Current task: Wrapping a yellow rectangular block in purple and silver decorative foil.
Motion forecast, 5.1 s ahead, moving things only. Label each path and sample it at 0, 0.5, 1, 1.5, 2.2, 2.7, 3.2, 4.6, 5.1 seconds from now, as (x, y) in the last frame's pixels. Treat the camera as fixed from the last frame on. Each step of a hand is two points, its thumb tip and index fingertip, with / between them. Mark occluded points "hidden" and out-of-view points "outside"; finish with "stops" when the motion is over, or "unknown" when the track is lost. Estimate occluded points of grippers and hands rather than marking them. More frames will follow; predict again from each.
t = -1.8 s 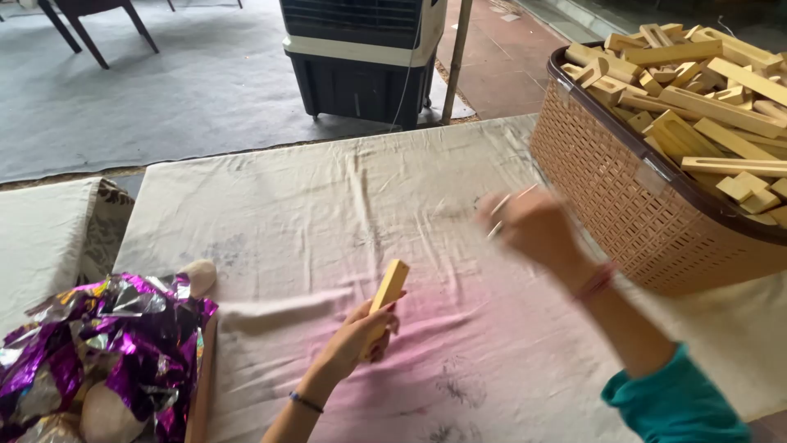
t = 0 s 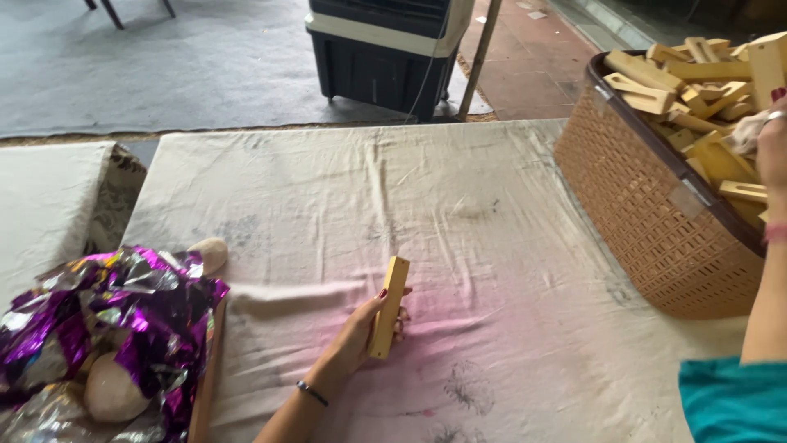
yellow slotted rectangular block: (389, 308) (394, 310) (407, 311) (417, 310) (440, 356) (433, 317) (388, 304) (403, 302) (410, 312)
yellow slotted rectangular block: hidden (439, 301) (430, 322) (428, 320) (455, 353) (450, 320) (431, 307) (480, 282) (480, 282)
crumpled beige cloth rag: hidden (464, 306) (455, 328) (442, 323) (467, 382) (456, 328) (454, 314) (404, 313) (422, 302)
left hand: (385, 295)/(409, 291) (397, 302)/(402, 289) (403, 312)/(398, 281) (425, 327)/(405, 277) (445, 388)/(430, 331) (438, 330)/(425, 280) (384, 325)/(379, 300) (385, 309)/(402, 296) (393, 313)/(411, 300)

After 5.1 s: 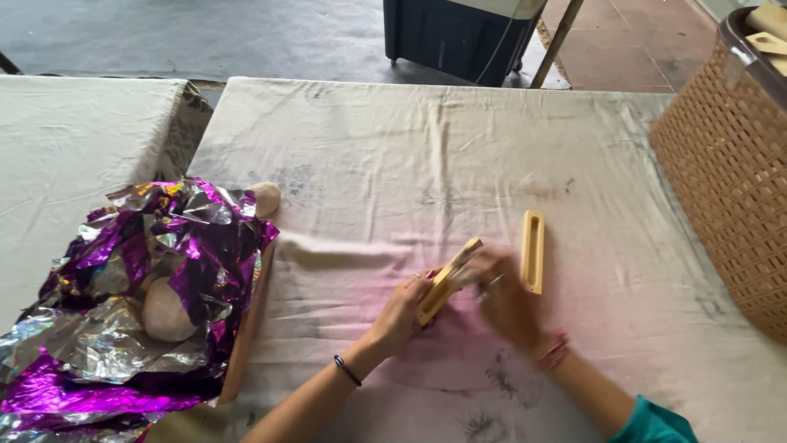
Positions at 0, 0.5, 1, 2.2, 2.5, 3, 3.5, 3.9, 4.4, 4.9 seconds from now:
yellow slotted rectangular block: (448, 282) (447, 281) (448, 286) (451, 271) (450, 271) (444, 286) (442, 268) (436, 268) (453, 275) (444, 288)
crumpled beige cloth rag: (462, 272) (442, 304) (469, 277) (444, 278) (439, 286) (459, 260) (425, 286) (432, 266) (500, 249) (465, 253)
left hand: (429, 279)/(449, 270) (428, 288)/(448, 275) (432, 287)/(449, 274) (442, 302)/(450, 280) (442, 318)/(449, 278) (441, 316)/(444, 275) (438, 308)/(444, 268) (434, 307)/(440, 269) (438, 318)/(449, 268) (437, 308)/(422, 255)
right hand: (477, 275)/(466, 269) (449, 308)/(439, 295) (448, 302)/(450, 293) (465, 299)/(453, 278) (460, 300)/(449, 280) (462, 286)/(454, 272) (445, 303)/(432, 287) (462, 289)/(438, 267) (500, 262)/(493, 233) (472, 282)/(456, 261)

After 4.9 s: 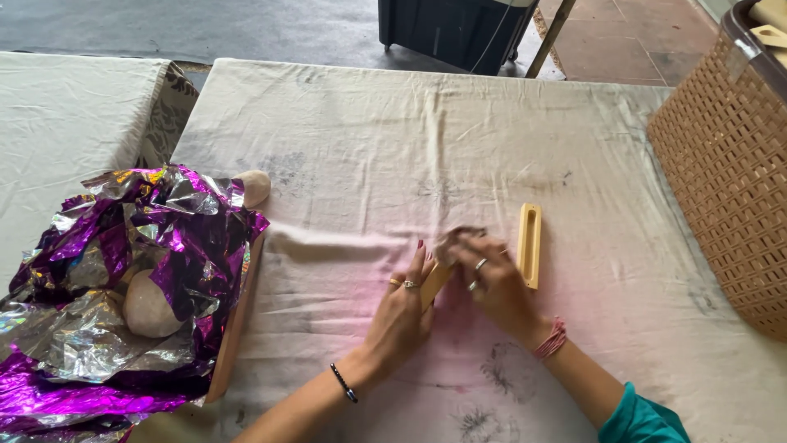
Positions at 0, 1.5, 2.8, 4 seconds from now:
yellow slotted rectangular block: (437, 278) (451, 266) (449, 263) (450, 273)
crumpled beige cloth rag: (457, 244) (425, 276) (430, 269) (466, 276)
left hand: (429, 299)/(415, 245) (426, 300)/(408, 242) (423, 297)/(410, 240) (416, 284)/(424, 307)
right hand: (464, 273)/(448, 251) (443, 291)/(431, 278) (449, 283)/(432, 270) (463, 289)/(456, 277)

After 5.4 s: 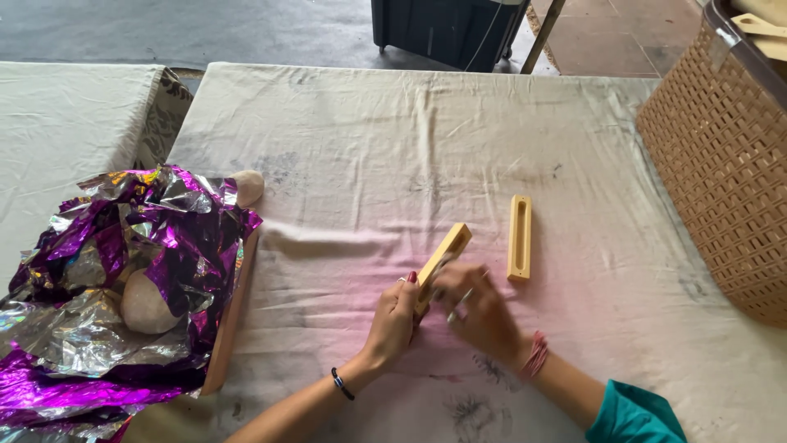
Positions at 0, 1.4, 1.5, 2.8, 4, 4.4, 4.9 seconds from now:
yellow slotted rectangular block: (439, 266) (429, 246) (429, 274) (446, 273) (436, 272) (434, 278) (440, 282)
crumpled beige cloth rag: (443, 278) (421, 263) (450, 248) (468, 266) (452, 251) (458, 249) (464, 243)
left hand: (410, 280)/(420, 306) (407, 275)/(423, 262) (413, 279)/(429, 268) (423, 289)/(438, 299) (413, 277)/(429, 258) (414, 276)/(433, 260) (431, 286)/(441, 308)
right hand: (444, 289)/(441, 279) (426, 300)/(419, 276) (448, 276)/(440, 253) (461, 281)/(462, 259) (452, 274)/(448, 260) (459, 266)/(456, 250) (463, 263)/(463, 247)

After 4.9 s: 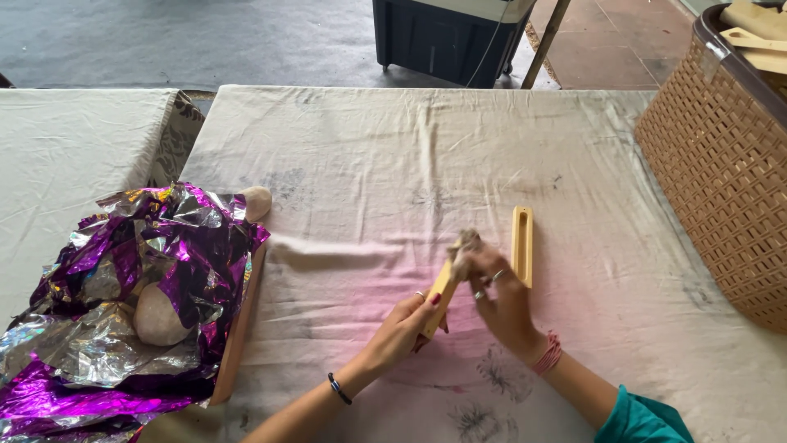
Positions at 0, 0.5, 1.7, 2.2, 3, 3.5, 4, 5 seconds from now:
yellow slotted rectangular block: (441, 293) (436, 282) (401, 277) (436, 275) (443, 278) (439, 290) (439, 279) (440, 274)
crumpled beige cloth rag: (465, 253) (435, 283) (441, 302) (487, 260) (474, 258) (466, 274) (448, 295) (457, 277)
left hand: (432, 297)/(444, 319) (414, 285)/(430, 308) (421, 292)/(421, 273) (406, 279)/(441, 277) (422, 290)/(440, 286) (411, 287)/(427, 310) (413, 291)/(434, 279) (420, 294)/(436, 280)
right hand: (464, 273)/(464, 257) (450, 293)/(441, 285) (446, 322)/(441, 301) (478, 273)/(485, 257) (461, 287)/(453, 263) (461, 284)/(451, 272) (444, 303)/(444, 294) (450, 299)/(446, 290)

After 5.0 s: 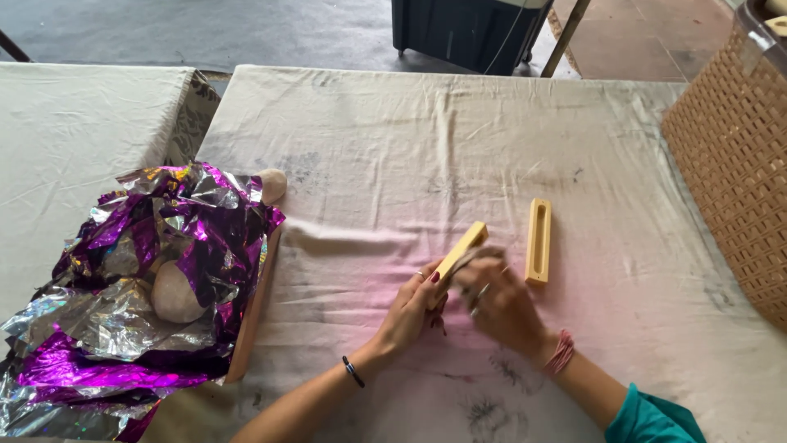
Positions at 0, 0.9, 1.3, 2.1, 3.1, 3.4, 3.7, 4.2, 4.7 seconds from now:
yellow slotted rectangular block: (455, 261) (465, 266) (471, 270) (455, 278) (477, 263) (463, 260) (463, 268) (467, 264) (447, 246)
crumpled beige cloth rag: (473, 265) (488, 239) (503, 240) (485, 255) (527, 246) (446, 279) (460, 276) (450, 298) (447, 282)
left hand: (435, 280)/(451, 267) (445, 289)/(457, 267) (450, 298)/(462, 270) (447, 300)/(431, 251) (432, 281)/(449, 268) (419, 276)/(442, 288) (424, 274)/(453, 288) (433, 279)/(452, 288) (429, 276)/(450, 276)
right hand: (465, 286)/(462, 277) (482, 271)/(474, 248) (497, 255)/(494, 239) (473, 277)/(469, 261) (511, 243)/(526, 222) (453, 293)/(449, 271) (471, 293)/(464, 277) (461, 308)/(453, 289) (467, 294)/(455, 281)

